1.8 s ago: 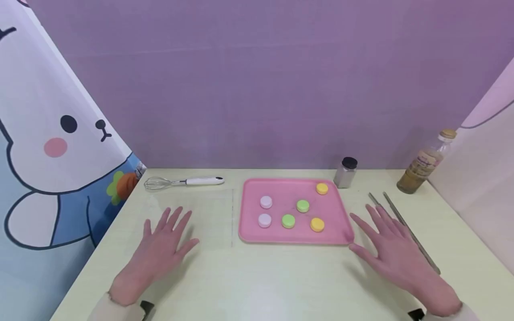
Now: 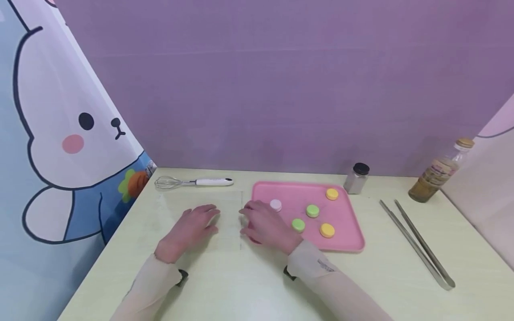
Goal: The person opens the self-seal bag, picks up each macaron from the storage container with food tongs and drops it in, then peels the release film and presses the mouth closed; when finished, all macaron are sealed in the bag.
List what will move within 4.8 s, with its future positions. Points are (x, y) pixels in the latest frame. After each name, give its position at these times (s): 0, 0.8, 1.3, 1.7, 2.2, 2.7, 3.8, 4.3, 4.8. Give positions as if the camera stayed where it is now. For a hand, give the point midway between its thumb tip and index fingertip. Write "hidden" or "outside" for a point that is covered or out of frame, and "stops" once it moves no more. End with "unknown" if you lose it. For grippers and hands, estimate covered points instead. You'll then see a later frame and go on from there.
left hand: (216, 221) (215, 223) (211, 223) (209, 220) (205, 211) (201, 204) (194, 203) stops
right hand: (238, 222) (235, 229) (237, 232) (236, 231) (235, 229) (236, 230) (238, 224) (252, 215) (295, 225)

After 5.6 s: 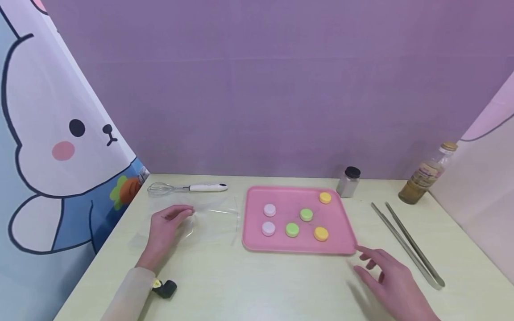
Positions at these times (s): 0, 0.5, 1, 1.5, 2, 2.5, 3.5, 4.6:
metal food tongs: (409, 244) (409, 244) (409, 244) (409, 244) (409, 244) (408, 243) (410, 238) (383, 236)
right hand: (354, 258) (392, 268) (433, 269) (434, 266) (419, 251) (410, 246) (419, 248) (391, 245)

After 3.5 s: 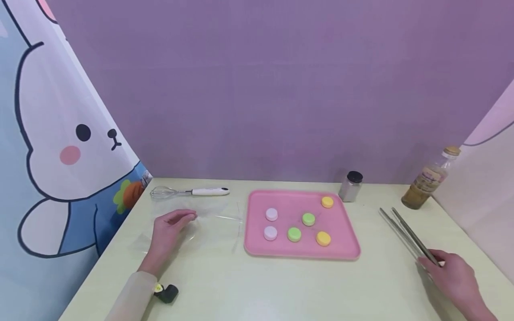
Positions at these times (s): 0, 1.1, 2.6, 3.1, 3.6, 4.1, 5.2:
metal food tongs: (413, 243) (385, 241) (356, 224) (345, 225) (298, 233) (257, 231) (217, 232)
yellow macaron: (327, 202) (327, 202) (327, 203) (312, 204) (262, 217) (225, 224) (187, 233)
right hand: (423, 253) (394, 249) (362, 231) (352, 234) (308, 242) (269, 237) (227, 235)

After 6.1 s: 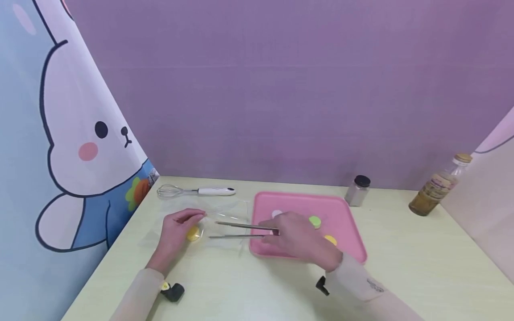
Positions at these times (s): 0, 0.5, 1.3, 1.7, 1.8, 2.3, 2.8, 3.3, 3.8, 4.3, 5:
metal food tongs: (245, 231) (287, 232) (355, 252) (374, 261) (375, 261) (373, 263) (369, 261) (334, 253) (290, 237) (253, 229) (229, 223)
yellow macaron: (330, 241) (330, 241) (330, 241) (330, 241) (330, 241) (330, 241) (326, 239) (293, 235) (254, 225) (223, 222) (204, 221)
right hand: (257, 235) (299, 239) (365, 261) (383, 271) (385, 272) (382, 274) (377, 272) (345, 263) (301, 245) (264, 235) (239, 228)

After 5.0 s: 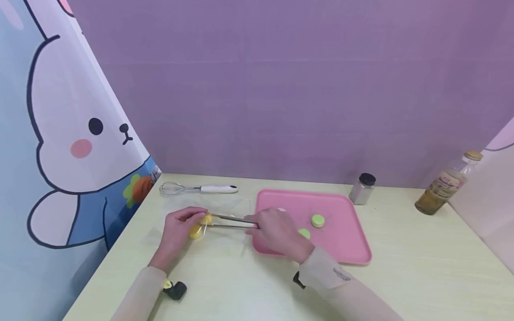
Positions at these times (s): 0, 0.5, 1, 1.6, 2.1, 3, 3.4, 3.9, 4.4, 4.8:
metal food tongs: (231, 222) (229, 222) (236, 223) (270, 234) (314, 244) (355, 258) (347, 256) (344, 255) (339, 252) (314, 243)
green macaron: (304, 234) (304, 234) (304, 234) (304, 234) (304, 234) (304, 234) (304, 234) (303, 237) (297, 233) (272, 227)
right hand: (242, 227) (237, 227) (246, 229) (279, 240) (321, 253) (364, 273) (356, 268) (352, 266) (347, 262) (320, 254)

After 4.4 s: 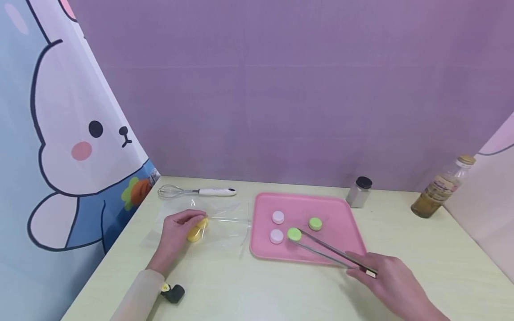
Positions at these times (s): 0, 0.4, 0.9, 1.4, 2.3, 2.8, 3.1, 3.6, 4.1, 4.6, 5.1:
metal food tongs: (336, 254) (311, 245) (273, 234) (249, 227) (244, 222) (245, 223) (256, 226) (283, 237) (310, 247) (314, 250) (313, 250)
green macaron: (294, 235) (269, 229) (238, 224) (219, 220) stops
right hand: (344, 264) (318, 255) (282, 241) (260, 233) (251, 229) (254, 230) (265, 232) (293, 245) (318, 255) (323, 259) (321, 260)

